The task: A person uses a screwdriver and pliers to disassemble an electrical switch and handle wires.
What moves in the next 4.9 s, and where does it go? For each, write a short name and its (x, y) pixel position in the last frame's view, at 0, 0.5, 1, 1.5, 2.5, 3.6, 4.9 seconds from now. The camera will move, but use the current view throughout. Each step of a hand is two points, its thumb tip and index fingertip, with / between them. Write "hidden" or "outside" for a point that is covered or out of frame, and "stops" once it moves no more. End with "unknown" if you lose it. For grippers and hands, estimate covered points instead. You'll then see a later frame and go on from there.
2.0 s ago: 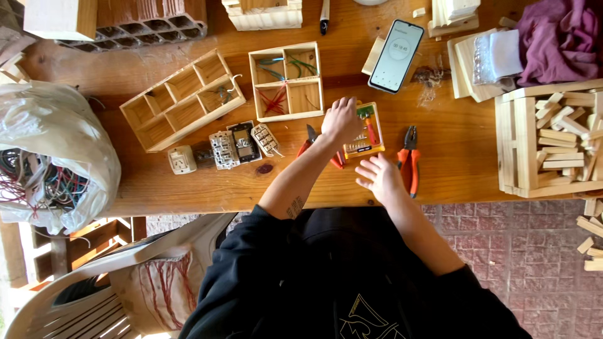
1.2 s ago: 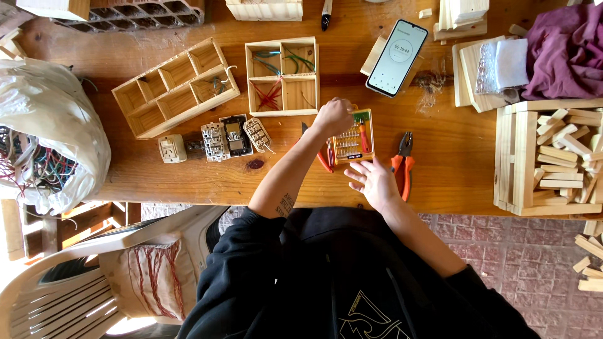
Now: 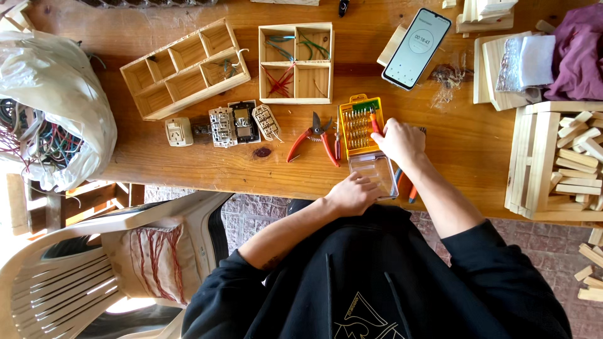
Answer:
orange-red screwdriver: (375, 126) (382, 125) (386, 143) (386, 144) (389, 157) (391, 155) (388, 168)
left hand: (378, 199)/(376, 194) (364, 154)/(364, 148) (363, 144)/(362, 143) (360, 133)/(363, 129) (372, 179)/(372, 174) (305, 125)/(325, 162) (352, 142)/(356, 140)
right hand: (371, 138)/(384, 138) (380, 136)/(391, 135) (387, 152)/(394, 149) (383, 154)/(389, 153) (376, 173)/(367, 166) (379, 168)/(374, 169) (379, 168)/(383, 163)

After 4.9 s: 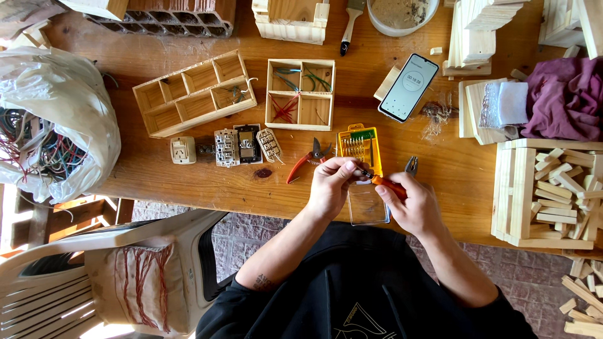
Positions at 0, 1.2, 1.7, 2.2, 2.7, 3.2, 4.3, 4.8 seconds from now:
orange-red screwdriver: (387, 186) (312, 188) (244, 188) (232, 189) (282, 199) (290, 190) (296, 167) (284, 182)
small metal screwdriver bit: (362, 172) (289, 172) (229, 170) (220, 175) (279, 175) (283, 168) (279, 150) (241, 169)
beige oval electrical switch: (269, 145) (269, 145) (269, 145) (269, 145) (269, 145) (270, 143) (243, 165) (234, 170)
left hand: (353, 162)/(357, 159) (287, 169)/(291, 165) (228, 167)/(231, 167) (212, 172)/(215, 172) (264, 165)/(263, 158) (278, 153)/(262, 151) (251, 199)/(252, 139) (241, 197)/(245, 149)
right hand: (378, 186)/(382, 182) (309, 185)/(311, 188) (243, 178)/(241, 195) (236, 182)/(231, 197) (285, 193)/(276, 193) (293, 186)/(286, 187) (305, 172)/(308, 160) (284, 188)/(291, 175)

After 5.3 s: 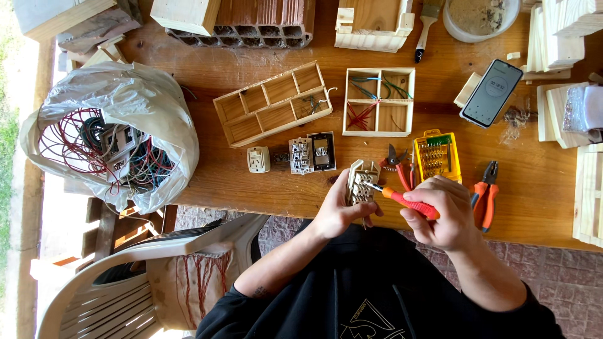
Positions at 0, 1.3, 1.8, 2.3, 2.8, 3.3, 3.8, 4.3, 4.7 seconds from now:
orange-red screwdriver: (407, 202) (386, 177) (384, 167) (391, 175) (405, 179) (394, 183) (385, 184) (386, 181) (386, 179)
beige oval electrical switch: (363, 185) (364, 192) (370, 199) (369, 195) (368, 188) (365, 181) stops
left hand: (377, 207)/(374, 168) (378, 209)/(379, 182) (382, 211)/(385, 190) (382, 211)/(380, 189) (380, 208)/(377, 183) (376, 200)/(372, 174) stops
right hand: (404, 213)/(406, 195) (400, 182)/(393, 167) (389, 168)/(391, 156) (397, 181)/(397, 165) (413, 186)/(414, 173) (405, 193)/(406, 184) (393, 193)/(392, 188) (390, 196)/(393, 183) (397, 184)/(400, 177)

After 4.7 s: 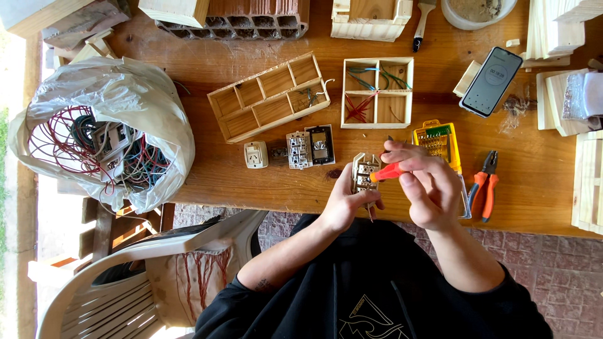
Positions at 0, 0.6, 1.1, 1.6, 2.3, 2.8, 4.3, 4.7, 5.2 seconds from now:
orange-red screwdriver: (388, 171) (389, 172) (389, 168) (384, 168) (380, 156) (384, 165) (380, 167) (381, 163) (378, 163)
beige oval electrical switch: (366, 176) (365, 173) (365, 170) (360, 164) (359, 159) (354, 152) (358, 149) stops
left hand: (378, 194)/(374, 168) (379, 190)/(374, 165) (377, 185)/(374, 162) (338, 156)/(366, 147) (345, 151)/(367, 143) (342, 143)/(356, 136) (343, 139)/(354, 134) (347, 139)/(359, 135) (343, 139)/(354, 136)
right hand: (399, 176)/(402, 170) (407, 174)/(395, 164) (394, 179)/(401, 171) (384, 181)/(396, 168) (394, 161)/(386, 153) (388, 170)/(394, 162) (387, 177)/(388, 172) (397, 167)/(389, 159) (392, 168)/(387, 163)

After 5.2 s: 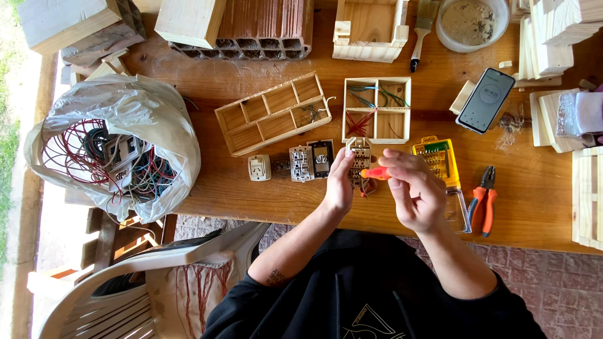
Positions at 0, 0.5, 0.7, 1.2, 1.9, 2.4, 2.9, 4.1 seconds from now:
orange-red screwdriver: (377, 173) (379, 175) (382, 176) (382, 176) (381, 174) (407, 159) (368, 157) (361, 152)
small metal screwdriver bit: hidden hidden hidden hidden hidden (375, 159) (346, 156) (339, 152)
beige oval electrical switch: (358, 162) (359, 162) (359, 162) (360, 162) (362, 159) (342, 167) (332, 168) (326, 154)
left hand: (344, 152)/(355, 150) (348, 153)/(358, 149) (348, 153)/(358, 149) (347, 151)/(358, 148) (351, 151)/(360, 145) (338, 155)/(345, 151) (325, 159)/(329, 158) (319, 148)/(324, 148)
right hand: (390, 178)/(386, 173) (388, 181)/(388, 177) (394, 185)/(388, 180) (395, 180)/(389, 179) (387, 183)/(386, 175) (418, 160)/(429, 153) (374, 162)/(377, 158) (365, 100)/(365, 98)

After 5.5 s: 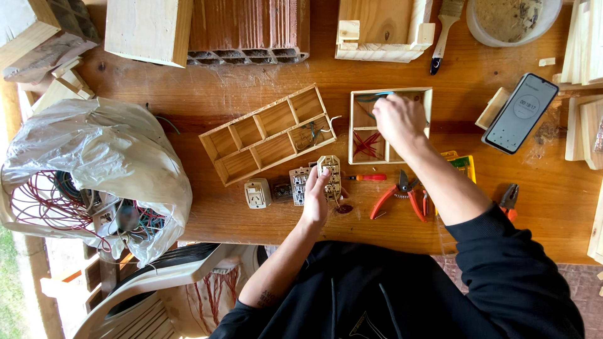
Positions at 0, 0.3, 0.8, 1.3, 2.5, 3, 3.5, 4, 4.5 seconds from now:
beige oval electrical switch: (330, 177) (331, 180) (344, 196) (361, 200) (368, 258) (356, 254) (356, 267) (360, 254) (361, 263)
short brown wire: hidden hidden (373, 95) (408, 164) (378, 238) (360, 244) (362, 257) (365, 252) (366, 259)
left hand: (326, 172)/(332, 168) (327, 173)/(330, 165) (344, 190)/(343, 195) (363, 201)/(354, 191) (373, 250)/(370, 247) (352, 254)/(346, 248) (349, 264)/(348, 257) (358, 267)/(358, 263) (363, 272)/(354, 266)
right hand: (376, 110)/(378, 109) (373, 114)/(376, 120) (382, 114)/(385, 113) (409, 174)/(401, 173) (383, 238)/(387, 239) (373, 242)/(379, 241) (380, 258)/(382, 252) (376, 253)/(374, 252) (375, 260)/(380, 259)

